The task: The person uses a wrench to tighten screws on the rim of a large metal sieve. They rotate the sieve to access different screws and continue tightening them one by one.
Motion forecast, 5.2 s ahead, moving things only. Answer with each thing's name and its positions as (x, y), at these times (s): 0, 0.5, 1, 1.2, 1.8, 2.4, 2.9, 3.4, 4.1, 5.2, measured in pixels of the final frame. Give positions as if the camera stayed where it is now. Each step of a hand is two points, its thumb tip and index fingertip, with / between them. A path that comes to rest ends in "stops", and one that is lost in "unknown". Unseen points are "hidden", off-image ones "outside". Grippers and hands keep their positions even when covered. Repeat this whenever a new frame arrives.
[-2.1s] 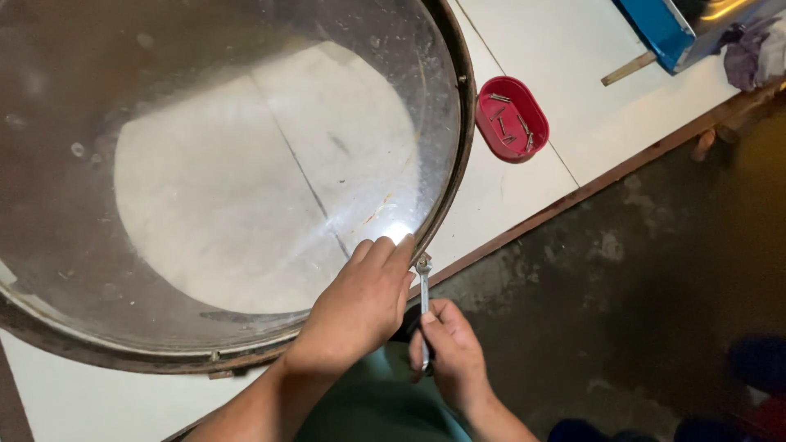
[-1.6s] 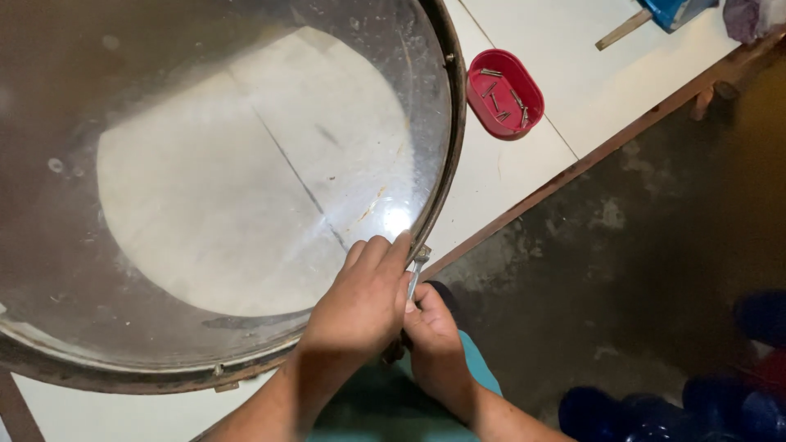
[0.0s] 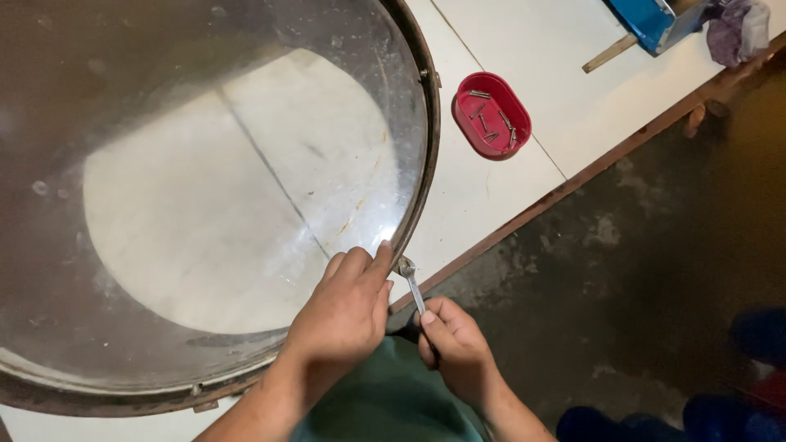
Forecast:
small silver wrench: (421, 308) (410, 307) (407, 304) (434, 292) (470, 270) (409, 304) (442, 279) (466, 265) (405, 302) (443, 292)
right hand: (425, 314)/(417, 326) (411, 318)/(406, 328) (410, 309)/(403, 324) (435, 297)/(432, 307) (471, 276)/(472, 283) (411, 314)/(406, 333) (447, 287)/(440, 290) (474, 274)/(468, 281) (408, 307)/(397, 321) (463, 311)/(449, 313)

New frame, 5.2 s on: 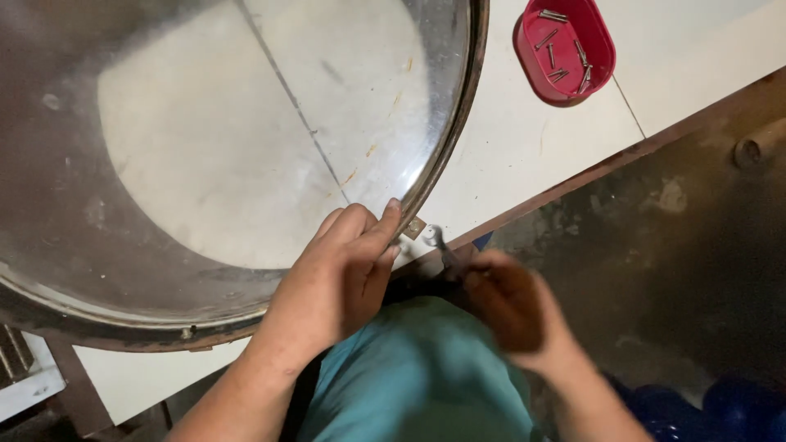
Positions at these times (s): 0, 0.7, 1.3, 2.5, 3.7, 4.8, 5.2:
small silver wrench: (457, 266) (440, 259) (494, 220) (457, 199) (436, 276) (457, 198) (466, 256)
right hand: (476, 293)/(461, 290) (444, 272)/(436, 275) (497, 228)/(495, 235) (467, 197)/(470, 196) (442, 283)/(434, 294) (469, 196)/(476, 188) (477, 271)/(471, 277)

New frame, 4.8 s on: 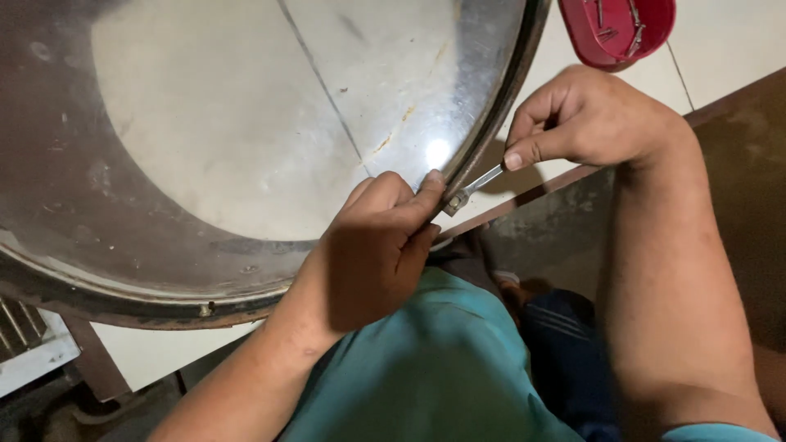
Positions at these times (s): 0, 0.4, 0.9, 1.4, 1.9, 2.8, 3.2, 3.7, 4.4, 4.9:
small silver wrench: (496, 172) (501, 235) (470, 253) (481, 242) (513, 181) (466, 252) (473, 246) (514, 170) (455, 250) (506, 200)
right hand: (510, 170)/(517, 161) (513, 251)/(505, 258) (472, 267)/(466, 280) (485, 255)/(492, 280) (537, 176)/(539, 179) (471, 266)/(464, 280) (485, 257)/(476, 265) (535, 169)/(532, 172) (455, 272)/(448, 269) (519, 202)/(518, 197)

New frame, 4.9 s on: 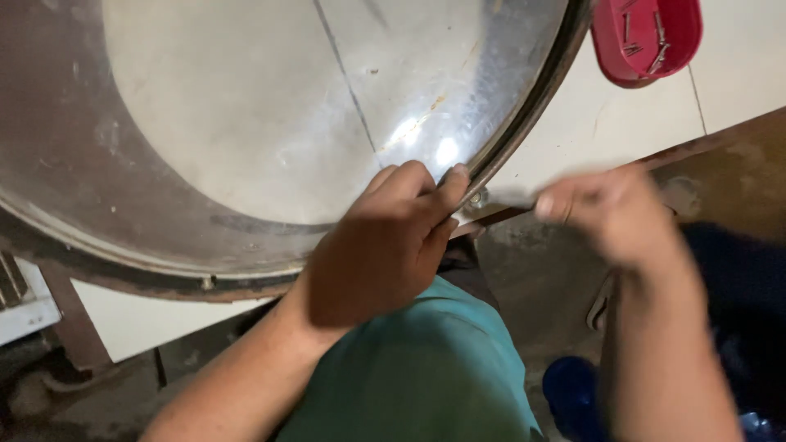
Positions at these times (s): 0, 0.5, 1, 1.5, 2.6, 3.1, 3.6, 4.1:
small silver wrench: (522, 203) (534, 233) (477, 246) (507, 228) (487, 247) (462, 244) (519, 165) (506, 247)
right hand: (536, 206)/(534, 201) (547, 251)/(545, 250) (483, 263)/(470, 269) (513, 233)/(514, 237) (499, 264)/(491, 264) (459, 259)/(456, 257) (535, 162)/(534, 153) (519, 263)/(515, 265)

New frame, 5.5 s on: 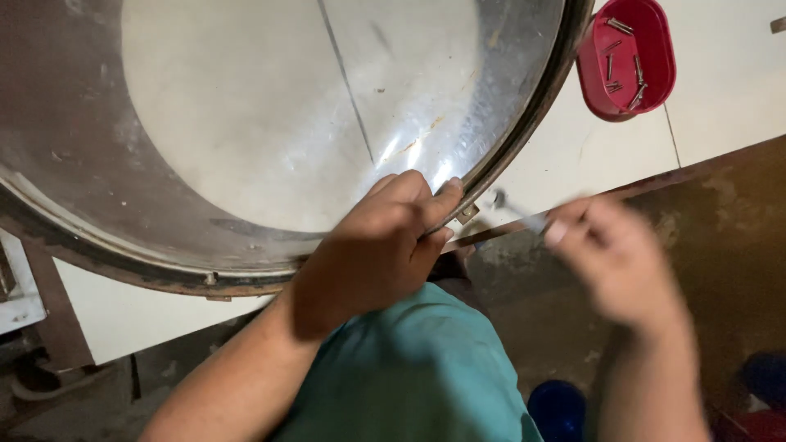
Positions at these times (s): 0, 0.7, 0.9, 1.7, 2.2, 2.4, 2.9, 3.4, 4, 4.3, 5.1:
small silver wrench: (536, 225) (478, 257) (465, 257) (527, 191) (577, 217) (530, 246) (483, 254) (493, 245) (526, 231) (490, 249) (509, 208)
right hand: (547, 234)/(549, 234) (484, 271)/(476, 279) (468, 270)/(461, 270) (544, 194)/(543, 193) (582, 229)/(577, 217) (534, 258)/(531, 260) (487, 269)/(479, 276) (495, 255)/(491, 256) (534, 239)/(536, 245) (498, 260)/(495, 269) (519, 207)/(523, 207)

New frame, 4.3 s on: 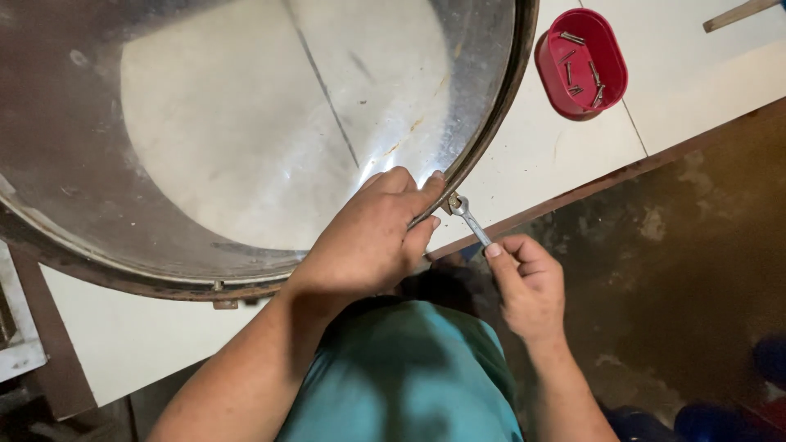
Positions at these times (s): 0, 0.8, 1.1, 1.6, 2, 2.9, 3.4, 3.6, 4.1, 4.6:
small silver wrench: (484, 239) (497, 200) (514, 176) (479, 237) (471, 246) (492, 180) (485, 237) (479, 241) (463, 250) (485, 182)
right hand: (492, 248)/(490, 258) (505, 198)/(509, 198) (529, 176)/(534, 179) (487, 246)/(489, 262) (479, 258)/(476, 275) (506, 178)/(509, 176) (494, 242)/(496, 260) (485, 249)/(485, 266) (464, 256)/(468, 275) (497, 183)/(494, 179)

